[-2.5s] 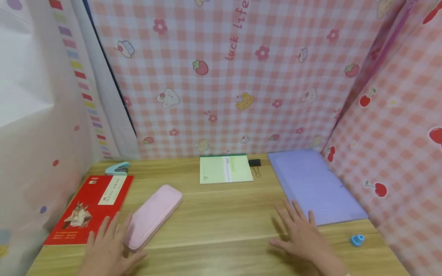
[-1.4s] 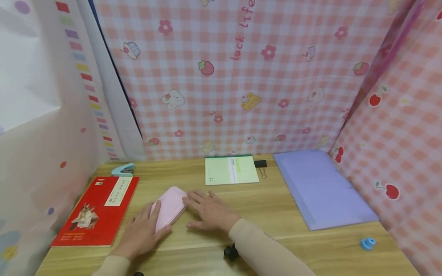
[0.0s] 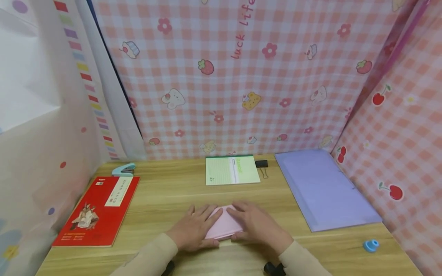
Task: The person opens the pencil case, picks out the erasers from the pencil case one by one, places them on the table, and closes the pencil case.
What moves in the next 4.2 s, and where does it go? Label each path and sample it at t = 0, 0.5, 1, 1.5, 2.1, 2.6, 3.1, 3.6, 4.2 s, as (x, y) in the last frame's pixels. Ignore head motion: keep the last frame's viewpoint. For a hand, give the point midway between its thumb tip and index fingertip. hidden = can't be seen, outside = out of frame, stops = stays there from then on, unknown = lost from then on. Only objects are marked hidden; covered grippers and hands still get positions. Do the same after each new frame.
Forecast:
pink pencil case: (224, 223) (223, 226) (223, 227) (223, 227) (222, 227) (222, 227) (217, 227) (216, 225) (215, 219)
left hand: (220, 221) (219, 225) (220, 225) (220, 225) (220, 225) (221, 224) (198, 220) (187, 208) (186, 201)
right hand: (228, 219) (229, 224) (230, 224) (229, 224) (229, 225) (229, 223) (235, 222) (244, 204) (243, 195)

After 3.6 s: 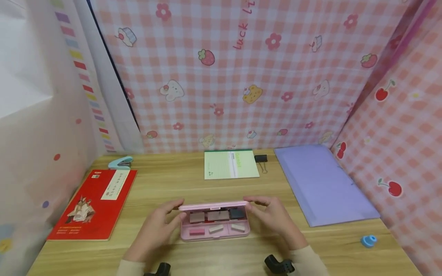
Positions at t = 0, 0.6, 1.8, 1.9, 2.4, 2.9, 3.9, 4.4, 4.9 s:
pink pencil case: (215, 221) (214, 215) (207, 207) stops
beige rectangular eraser: (197, 218) (197, 218) (197, 218) (197, 218) (197, 218) (190, 217) (191, 217) (260, 204) (265, 204)
left hand: (186, 204) (184, 196) (185, 211) (185, 211) (185, 211) (186, 218) stops
right hand: (243, 199) (243, 190) (228, 208) unknown

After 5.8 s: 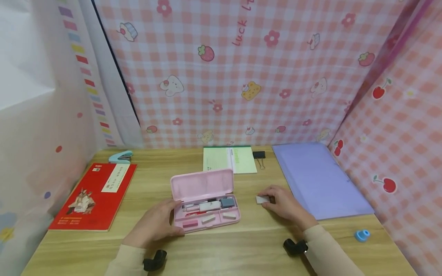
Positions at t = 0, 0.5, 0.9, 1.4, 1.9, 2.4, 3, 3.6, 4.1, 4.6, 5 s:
long white eraser: (210, 205) (210, 205) (210, 206) (208, 207) (206, 207) (233, 194) (266, 190) stops
left hand: (185, 213) (191, 212) (199, 211) (199, 211) (194, 214) (191, 216) stops
right hand: (257, 197) (236, 197) (212, 202) (209, 204) (209, 204) (233, 192) (264, 187) (265, 186) (248, 188) (222, 202) (221, 202)

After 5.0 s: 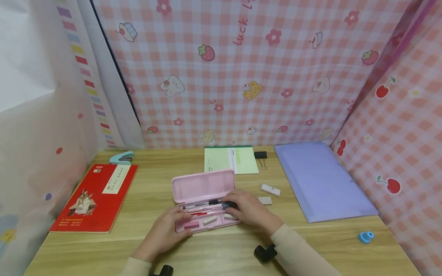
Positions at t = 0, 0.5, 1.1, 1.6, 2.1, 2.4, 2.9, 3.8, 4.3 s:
blue-gray eraser: (229, 205) (229, 205) (251, 191) stops
right hand: (223, 202) (222, 203) (243, 188) (243, 188) (243, 191) (243, 191) (242, 189) (222, 213) (224, 211)

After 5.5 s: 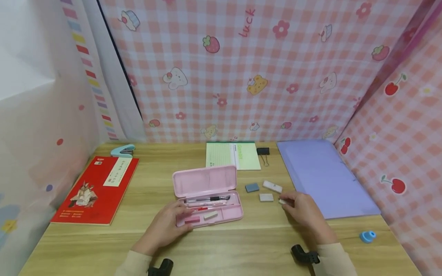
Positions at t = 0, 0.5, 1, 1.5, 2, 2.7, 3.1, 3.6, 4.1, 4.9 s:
small off-white eraser: (211, 215) (211, 215) (211, 215) (211, 215) (210, 215) (207, 217) (227, 210) (250, 201) stops
right hand: (277, 199) (276, 199) (272, 194) (221, 207) (212, 210) (208, 213) (214, 207) (247, 197) (247, 198) (244, 195)

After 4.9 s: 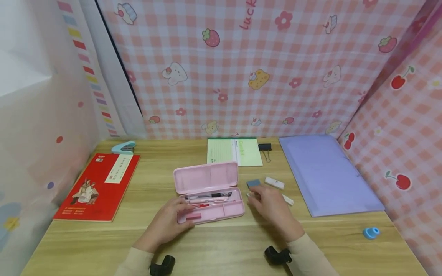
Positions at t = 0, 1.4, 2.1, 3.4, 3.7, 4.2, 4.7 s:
pink pencil case: (208, 193) (208, 194) (208, 193) (209, 193) (208, 193) (209, 197) (210, 206)
small pink eraser: (194, 216) (201, 215) (270, 207) (270, 208) (270, 208) hidden hidden
left hand: (195, 212) (192, 213) (192, 213) (176, 182) (177, 174) (182, 179) (196, 213)
right hand: (246, 192) (202, 209) (265, 203) (250, 178) (233, 171) (234, 174) (233, 200)

